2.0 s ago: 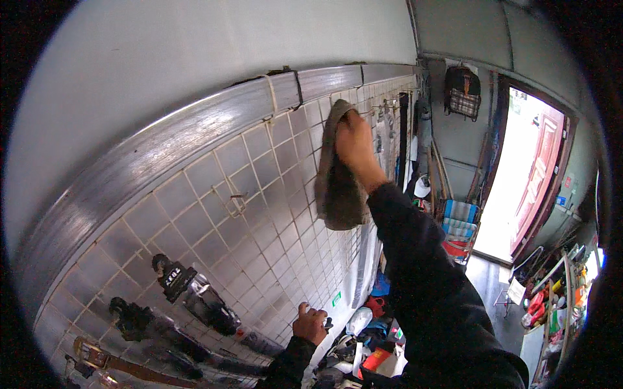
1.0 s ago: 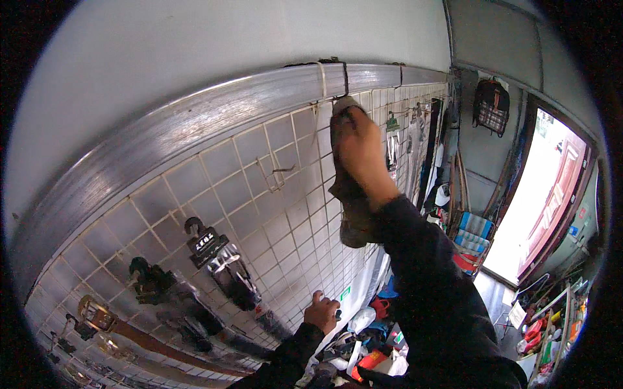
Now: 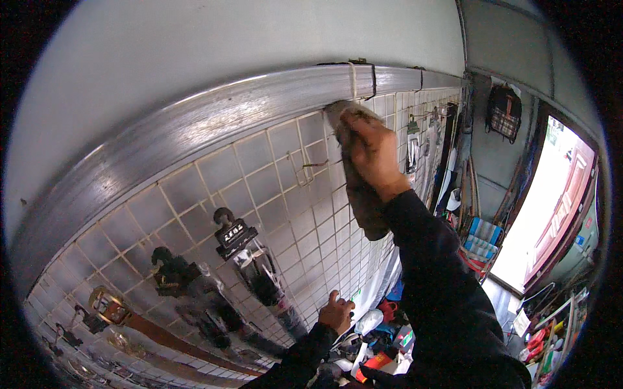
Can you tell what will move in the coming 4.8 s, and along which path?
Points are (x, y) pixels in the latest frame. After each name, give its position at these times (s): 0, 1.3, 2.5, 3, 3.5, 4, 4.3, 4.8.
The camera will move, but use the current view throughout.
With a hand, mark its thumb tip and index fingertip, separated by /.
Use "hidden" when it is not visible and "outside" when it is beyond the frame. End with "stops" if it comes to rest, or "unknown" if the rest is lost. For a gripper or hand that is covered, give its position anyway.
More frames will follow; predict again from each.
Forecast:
gray-brown cleaning cloth: (354, 175) (367, 371) (393, 189) (381, 228) (378, 218) (379, 250) (389, 239) (373, 350)
left hand: (349, 315)/(352, 308) (318, 310)/(331, 304) (309, 319)/(319, 310) (300, 318)/(310, 312) (300, 319)/(310, 312) (302, 320)/(313, 311) (311, 321)/(320, 312) (331, 326)/(334, 321)
right hand: (357, 138)/(345, 113) (378, 366)/(369, 364) (377, 166)/(379, 167) (367, 207)/(371, 205) (367, 214)/(371, 212) (387, 224)/(383, 220) (400, 229)/(394, 227) (382, 333)/(373, 332)

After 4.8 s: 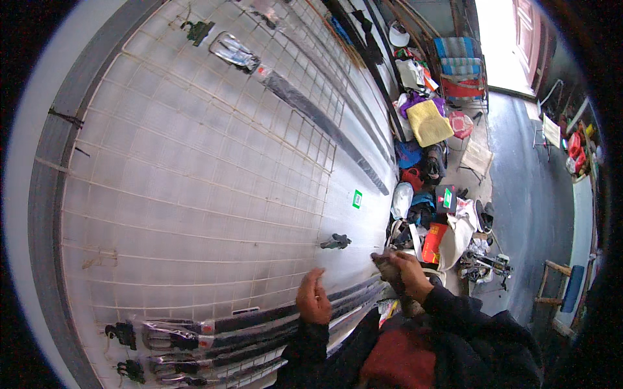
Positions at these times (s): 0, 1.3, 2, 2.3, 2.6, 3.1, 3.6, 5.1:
gray-brown cleaning cloth: (391, 274) (388, 277) (393, 259) (357, 185) (229, 82) (262, 104) (243, 92) (197, 55)
left hand: (323, 282)/(325, 271) (391, 291)/(385, 278) (287, 218)/(280, 203) (288, 212)/(282, 198) (289, 214)/(284, 198) stops
right hand: (391, 250)/(381, 252) (385, 286)/(377, 278) (385, 255)/(383, 253) (342, 190)/(338, 172) (223, 77)/(219, 71) (255, 71)/(245, 69) (234, 73)/(232, 60) (177, 44)/(175, 37)

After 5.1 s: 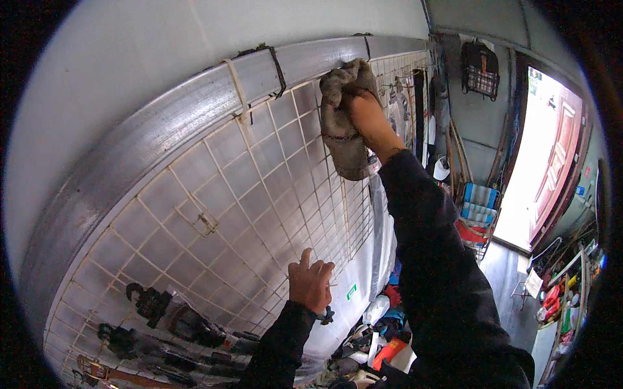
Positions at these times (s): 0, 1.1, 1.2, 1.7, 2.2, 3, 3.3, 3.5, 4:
gray-brown cleaning cloth: (342, 120) (343, 108) (348, 111) (347, 109) (367, 128) (358, 149) (348, 129) (357, 131) (357, 135)
right hand: (338, 100)/(334, 91) (342, 78)/(340, 80) (343, 84)/(339, 84) (354, 84)/(351, 77) (369, 102)/(370, 96) (358, 140)/(355, 129) (346, 108)/(344, 101) (350, 116)/(350, 110) (349, 124)/(349, 118)

